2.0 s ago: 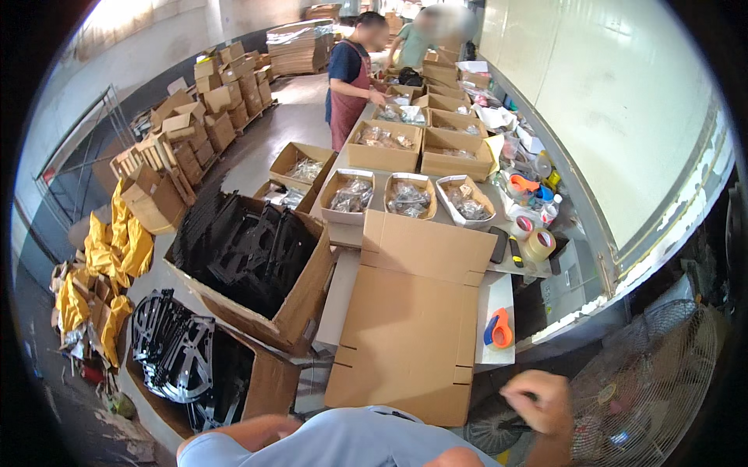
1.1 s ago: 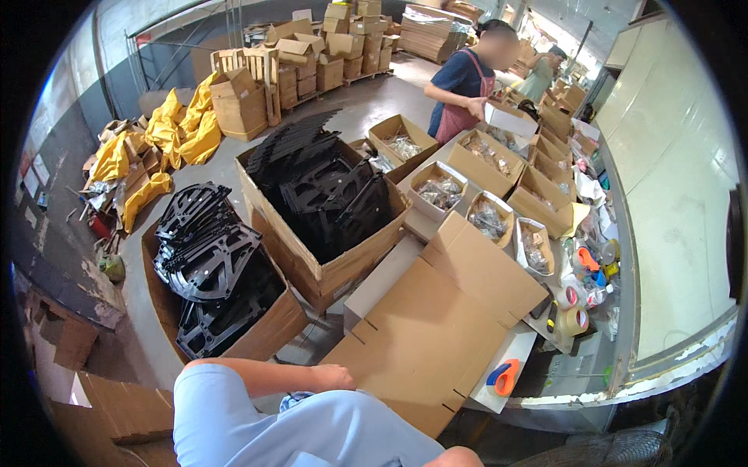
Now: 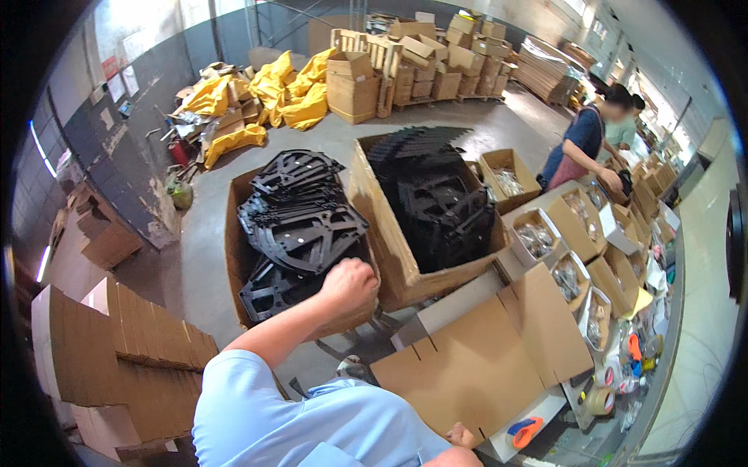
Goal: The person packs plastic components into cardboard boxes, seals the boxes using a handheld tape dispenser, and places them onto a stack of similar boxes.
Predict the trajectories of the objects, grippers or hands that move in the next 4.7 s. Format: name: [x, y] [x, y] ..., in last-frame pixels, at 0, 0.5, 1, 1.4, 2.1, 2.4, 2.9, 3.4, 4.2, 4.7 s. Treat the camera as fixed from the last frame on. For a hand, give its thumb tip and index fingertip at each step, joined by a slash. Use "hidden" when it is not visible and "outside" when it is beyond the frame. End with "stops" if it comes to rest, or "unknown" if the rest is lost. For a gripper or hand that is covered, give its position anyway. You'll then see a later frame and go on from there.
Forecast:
bunch of black fan-shaped plastic brackets: [306, 237] [301, 233] [296, 228] [295, 224] [412, 219] [543, 354] [503, 368] [497, 366] [517, 360] [491, 372]
white cardboard tray: [597, 319] [597, 319] [597, 319] [597, 319] [597, 319] [597, 319] [597, 319] [589, 322] [589, 333] [521, 358]
bunch of clear hardware bags: [596, 321] [596, 321] [596, 321] [596, 321] [596, 321] [596, 321] [596, 321] [596, 321] [589, 341] [499, 324]
left hand: [375, 282]/[367, 279] [328, 264]/[324, 244] [319, 270]/[323, 250] [310, 279]/[315, 247] [373, 275]/[381, 248] [490, 373]/[512, 377] [467, 401]/[487, 387] [466, 392]/[482, 385] [485, 380]/[501, 345] [472, 386]/[491, 358]
right hand: [455, 424]/[447, 435] [429, 381]/[432, 392] [403, 366]/[412, 375] [396, 367]/[403, 375] [433, 379]/[433, 386] [474, 404]/[480, 403] [527, 427]/[523, 433] [582, 343]/[581, 342] [584, 382]/[584, 377] [523, 389]/[546, 384]

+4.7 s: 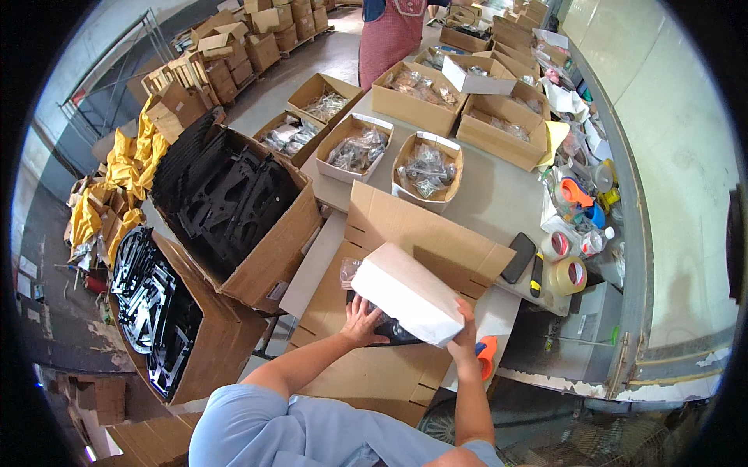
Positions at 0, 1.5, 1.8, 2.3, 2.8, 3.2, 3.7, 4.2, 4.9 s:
brown fold-up cardboard box: [386, 327] [386, 327] [386, 327] [386, 327] [386, 327] [386, 327] [373, 322] [392, 314] [388, 309]
bunch of black fan-shaped plastic brackets: [386, 325] [384, 306] [384, 306] [384, 306] [384, 306] [384, 306] [384, 306] hidden hidden
white cardboard tray: [407, 294] [492, 184] stops
bunch of clear hardware bags: [353, 274] [412, 299] [401, 302] [397, 297] [397, 297] [397, 297] [397, 297] hidden hidden
bunch of black fan-shaped plastic brackets: [259, 208] [259, 208] [278, 188] [245, 175] [390, 317] [385, 319] [385, 319] hidden hidden
left hand: [384, 343]/[385, 304] [246, 188]/[231, 180] [276, 199]/[266, 192] [232, 199]/[242, 185] [383, 344]/[399, 337] [351, 382]/[372, 379] [312, 400]/[329, 396] [371, 316]/[383, 296] [369, 331]/[382, 310]
right hand: [439, 324]/[460, 309] [381, 312]/[387, 296] [372, 323]/[380, 309] [397, 363]/[408, 354] [450, 374]/[456, 370] [439, 246]/[458, 222] [417, 274]/[446, 247] [385, 329]/[416, 310] [448, 340]/[454, 335]

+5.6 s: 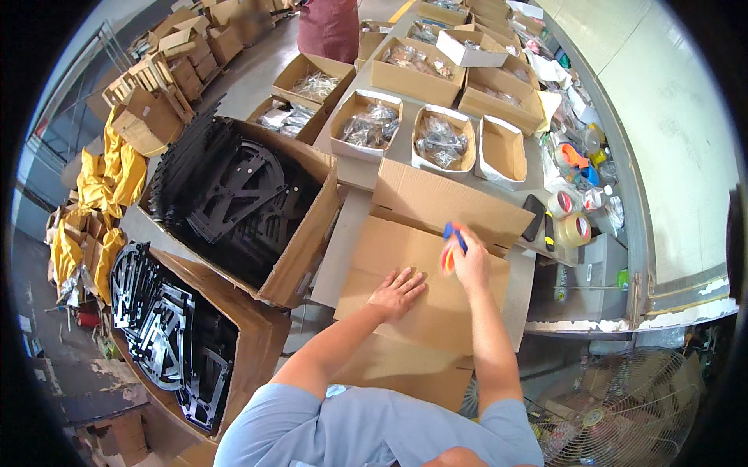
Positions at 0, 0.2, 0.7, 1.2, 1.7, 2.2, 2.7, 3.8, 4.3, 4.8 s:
brown fold-up cardboard box: [423, 286] [426, 287] [427, 287] [419, 283] [407, 298] [413, 293] [408, 304] [416, 306] stops
orange and blue tape dispenser: [452, 248] [446, 278] [421, 367] [437, 346] [437, 346] [437, 346] [437, 346] [367, 279] [392, 296] [415, 302]
left hand: [413, 303]/[422, 284] [415, 303]/[425, 286] [423, 322]/[428, 291] [425, 347]/[439, 317] [366, 351]/[362, 330] [342, 306]/[331, 308] [346, 300]/[342, 292] [358, 259]/[360, 266] [356, 264]/[354, 269] [366, 273]/[358, 277]
right hand: [458, 245]/[462, 229] [446, 276]/[452, 262] [431, 352]/[429, 352] [425, 271]/[447, 251] [415, 252]/[423, 246] [373, 238]/[378, 233] [408, 287]/[410, 271] [385, 296]/[379, 268] [408, 307]/[399, 283] [422, 324]/[412, 298]

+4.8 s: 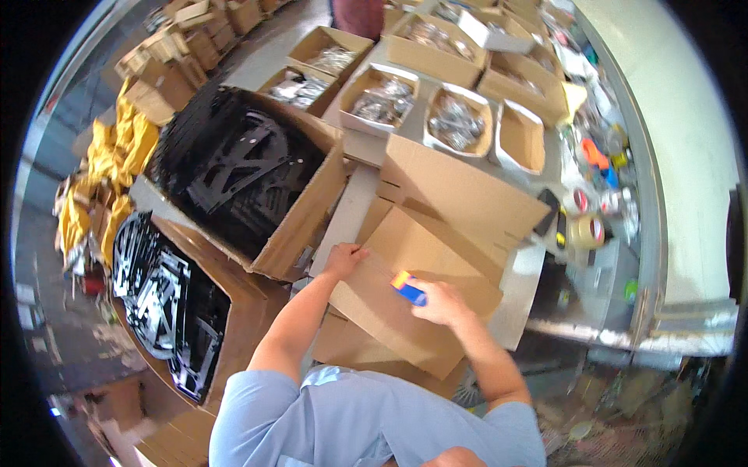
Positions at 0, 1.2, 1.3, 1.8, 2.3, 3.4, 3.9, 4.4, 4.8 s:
brown fold-up cardboard box: [415, 292] [414, 309] [414, 309] [400, 310] [391, 316] [380, 313] [376, 326] outside hidden
orange and blue tape dispenser: [410, 290] [585, 333] [585, 333] [585, 333] [529, 334] [511, 312] stops
left hand: [368, 252]/[359, 255] [453, 257]/[457, 245] [454, 257]/[456, 246] [439, 302]/[437, 295] [433, 312]/[429, 309] [388, 322]/[387, 291] [335, 310]/[324, 284] outside/[165, 464] outside
right hand: [419, 311]/[411, 283] [449, 334]/[466, 335] [449, 334]/[464, 334] [438, 343]/[439, 349] [468, 331]/[472, 325] [488, 321]/[505, 315] [449, 326]/[444, 313] [247, 402]/[235, 383] unknown

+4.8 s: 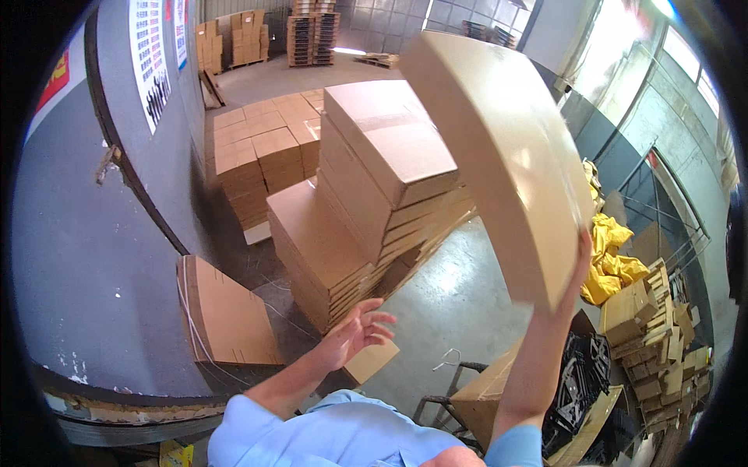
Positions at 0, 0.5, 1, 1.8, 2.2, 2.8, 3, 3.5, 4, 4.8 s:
brown fold-up cardboard box: [508, 163] [447, 106] [447, 106] [447, 106] hidden hidden hidden hidden hidden hidden
bunch of black fan-shaped plastic brackets: [570, 399] [570, 399] [570, 399] [575, 396] [578, 400] [572, 408] [570, 410] [573, 409] [583, 413] [577, 409]
left hand: [357, 319]/[384, 303] [363, 311]/[375, 293] [526, 409]/[533, 401] [567, 416]/[569, 411] [572, 421]/[574, 417] [564, 430]/[566, 426] [564, 432]/[564, 428] [565, 434]/[570, 428] [580, 441]/[585, 436] [577, 433]/[577, 429]
right hand: [585, 233]/[562, 213] [487, 178]/[505, 184] outside outside outside outside outside outside outside outside

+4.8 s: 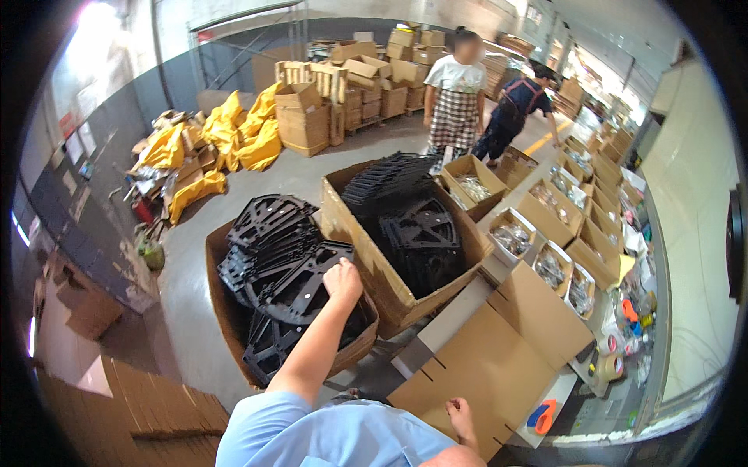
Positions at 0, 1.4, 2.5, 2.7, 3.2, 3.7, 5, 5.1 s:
bunch of black fan-shaped plastic brackets: [302, 283] [514, 357] [514, 361] [517, 352] [517, 349] [531, 344] stops
white cardboard tray: [581, 292] [584, 295] [536, 347] [552, 336] [604, 289] [588, 295] stops
bunch of clear hardware bags: [580, 294] [579, 298] [501, 374] [502, 368] [513, 361] [537, 344] stops
bunch of black fan-shaped plastic brackets: [421, 228] [421, 228] [421, 228] [421, 228] [421, 228] [421, 228] [533, 324] [520, 365]
left hand: [347, 268]/[343, 267] [492, 394]/[506, 388] [483, 388]/[493, 350] [485, 386]/[496, 353] [482, 379]/[494, 357] [491, 312]/[498, 289] [516, 327]/[521, 321] [519, 352]/[518, 353]
right hand: [446, 403]/[449, 400] [573, 312]/[574, 312] [528, 388]/[545, 371] [539, 377]/[558, 366] [589, 324]/[595, 329] [558, 368]/[564, 366] [504, 422]/[509, 421] [507, 423]/[511, 421]

